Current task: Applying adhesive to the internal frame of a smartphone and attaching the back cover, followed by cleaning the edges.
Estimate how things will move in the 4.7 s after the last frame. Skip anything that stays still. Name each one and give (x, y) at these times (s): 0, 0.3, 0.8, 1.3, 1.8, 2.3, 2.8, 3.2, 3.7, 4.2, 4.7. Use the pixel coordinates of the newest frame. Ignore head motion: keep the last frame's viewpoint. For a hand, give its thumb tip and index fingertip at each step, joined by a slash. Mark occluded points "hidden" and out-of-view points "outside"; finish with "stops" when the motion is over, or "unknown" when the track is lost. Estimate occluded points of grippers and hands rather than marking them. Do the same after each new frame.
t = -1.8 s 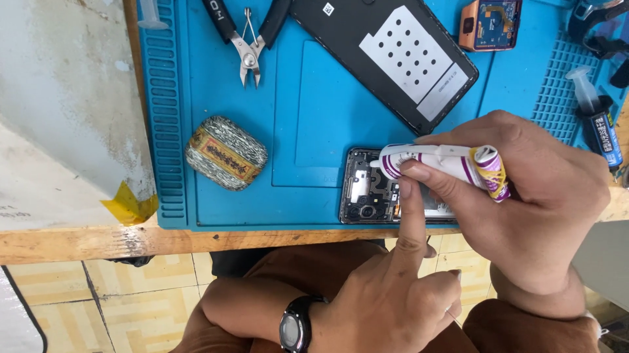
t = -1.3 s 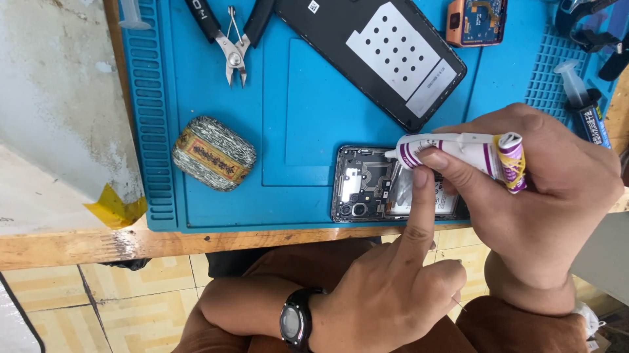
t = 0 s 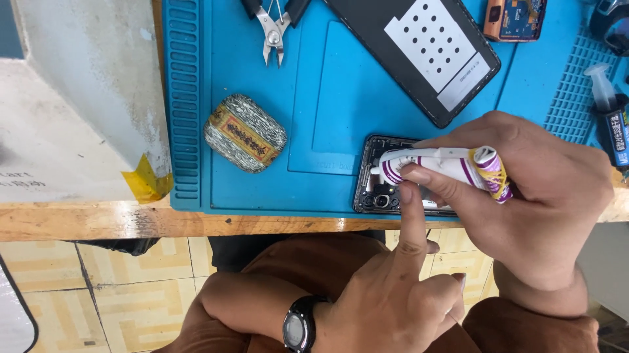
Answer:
white and purple glue tube: (442, 169) (496, 160) outside outside outside outside outside outside outside outside outside
small white glue cap with pin: hidden hidden outside outside outside outside outside outside (628, 203) outside outside
black phone back cover: (418, 44) (418, 44) (418, 44) (418, 44) (418, 44) (418, 44) (418, 44) (418, 44) (418, 44) (408, 41) (432, 64)
left hand: (451, 279)/(427, 303) outside/(425, 302) outside outside outside outside outside outside (325, 106)/(417, 14) (352, 55)/outside (415, 22)/outside
right hand: (396, 166)/(430, 151) (447, 155)/(480, 147) outside/(628, 310) outside outside outside/(622, 349) outside outside outside (516, 119)/(541, 79) (508, 97)/(534, 105)

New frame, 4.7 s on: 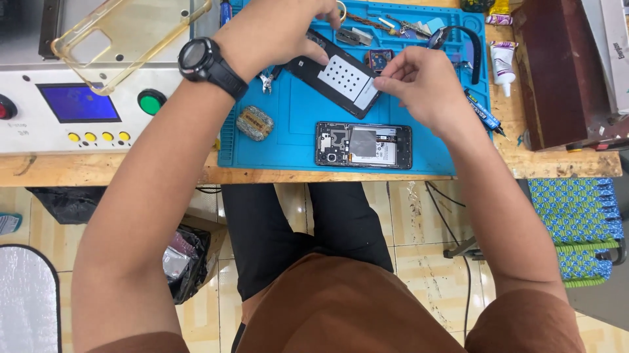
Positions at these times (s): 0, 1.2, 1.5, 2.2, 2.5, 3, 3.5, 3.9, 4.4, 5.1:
black phone back cover: (336, 75) (372, 209) (356, 215) (345, 219) (340, 224) (335, 232) (337, 243) (336, 248) (337, 245) (439, 174)
left hand: (325, 61)/(333, 19) (335, 175)/(344, 160) (328, 186)/(343, 171) (318, 185)/(323, 168) (321, 184)/(324, 180) (334, 193)/(334, 193) (344, 235)/(341, 220) (346, 221)/(333, 236) (339, 220)/(342, 228) (392, 257)/(366, 228)
right hand: (374, 81)/(385, 82) (424, 234)/(392, 207) (400, 221)/(339, 222) (379, 228)/(329, 231) (375, 230)/(327, 244) (370, 228)/(330, 250) (366, 229)/(332, 262) (365, 229)/(331, 260) (364, 232)/(328, 258) (450, 213)/(408, 173)

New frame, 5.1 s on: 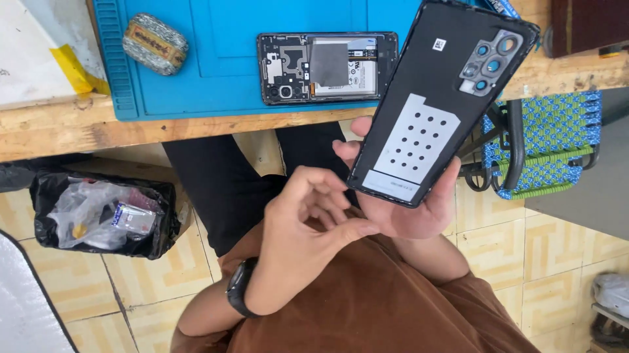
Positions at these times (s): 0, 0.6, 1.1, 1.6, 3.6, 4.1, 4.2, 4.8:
black phone back cover: (442, 106) (453, 122) (407, 145) (301, 166) (210, 70) (208, 72) (208, 82) (184, 120)
white cleaning tissue: hidden hidden hidden outside hidden hidden hidden (143, 78)
left hand: (378, 227)/(343, 191) (359, 190)/(354, 178) (286, 185)/(303, 203) (296, 170)/(293, 151) (251, 140)/(192, 43) (234, 154)/(189, 54) (206, 155)/(192, 75) (165, 149)/(177, 130)
right hand: (455, 163)/(397, 108) (457, 178)/(388, 133) (430, 186)/(358, 150) (419, 195)/(355, 157) unknown

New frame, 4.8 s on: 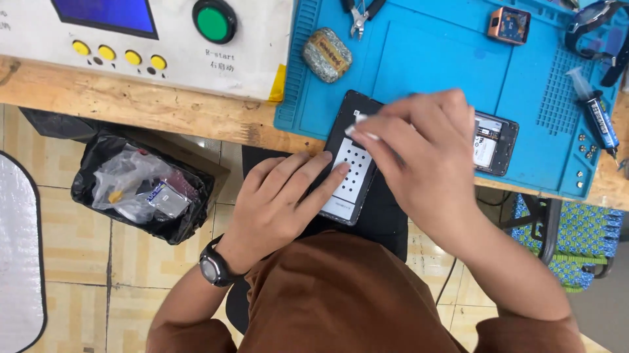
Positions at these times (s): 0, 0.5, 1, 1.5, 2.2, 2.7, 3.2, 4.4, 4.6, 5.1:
black phone back cover: (352, 159) (346, 156) (331, 153) (298, 153) (331, 168) (327, 164) (319, 158) (316, 173) (317, 172) (315, 184)
white cleaning tissue: (358, 126) (352, 90) (339, 98) (296, 127) (351, 138) (323, 114) (311, 94) (344, 116) (313, 99) (367, 154)
left hand: (323, 176)/(344, 166) (320, 165)/(336, 156) (307, 158)/(321, 152) (300, 164)/(308, 154) (320, 163)/(319, 164) (323, 164)/(317, 165) (317, 165)/(310, 166) (323, 163)/(320, 161) (321, 161)/(320, 158) (314, 193)/(292, 149)
right hand: (356, 133)/(363, 131) (352, 129)/(348, 99) (342, 121)/(339, 108) (305, 117)/(315, 119) (364, 139)/(365, 135) (338, 118)/(340, 125) (326, 104)/(329, 108) (342, 113)/(352, 114) (325, 100)/(334, 107) (370, 156)/(369, 153)

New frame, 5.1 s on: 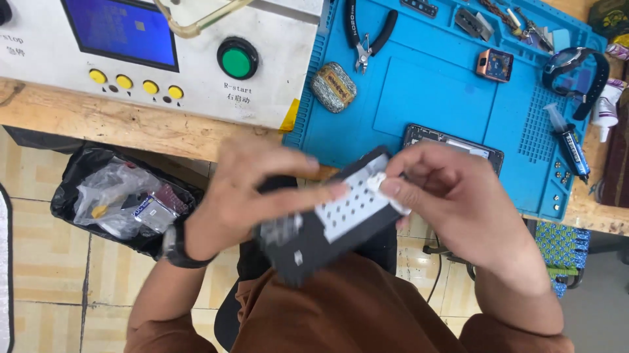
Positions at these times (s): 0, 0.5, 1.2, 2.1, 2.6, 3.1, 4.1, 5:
black phone back cover: (332, 214) (328, 175) (323, 169) (340, 185) (338, 196) (430, 221) (472, 159) (469, 155)
white cleaning tissue: (385, 189) (385, 154) (334, 149) (348, 139) (310, 143) (447, 39) stops
left hand: (330, 221)/(316, 184) (339, 201)/(349, 191) (333, 194)/(343, 185) (340, 216)/(327, 219) (332, 218)/(323, 219) (382, 212)/(442, 186) (426, 184)/(420, 145) (433, 176)/(427, 148)
right hand: (384, 188)/(383, 185) (385, 157)/(392, 158) (331, 144)/(345, 145) (352, 125)/(358, 133) (345, 113)/(342, 145) (577, 175)/(574, 118) (479, 197)/(473, 161) (463, 193)/(456, 158)

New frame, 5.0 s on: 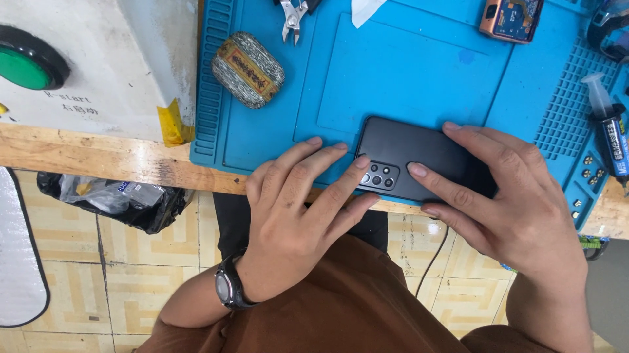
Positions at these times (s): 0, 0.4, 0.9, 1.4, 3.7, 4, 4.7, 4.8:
black phone back cover: (432, 167) (435, 169) (445, 194) (425, 181) (434, 160) (421, 157) (410, 134) (405, 137)
white cleaning tissue: (366, 10) (366, 10) (366, 10) (366, 10) hidden hidden (387, 59) (329, 58)
left hand: (379, 195)/(366, 163) (384, 185)/(361, 175) (382, 193)/(411, 154) (373, 191)/(401, 120) (351, 187)/(464, 181) (411, 203)/(453, 185) (419, 195)/(436, 168) (420, 198)/(423, 178)
right hand: (428, 210)/(418, 167) (423, 262)/(416, 168) (475, 334)/(465, 207) (617, 164)/outside unknown

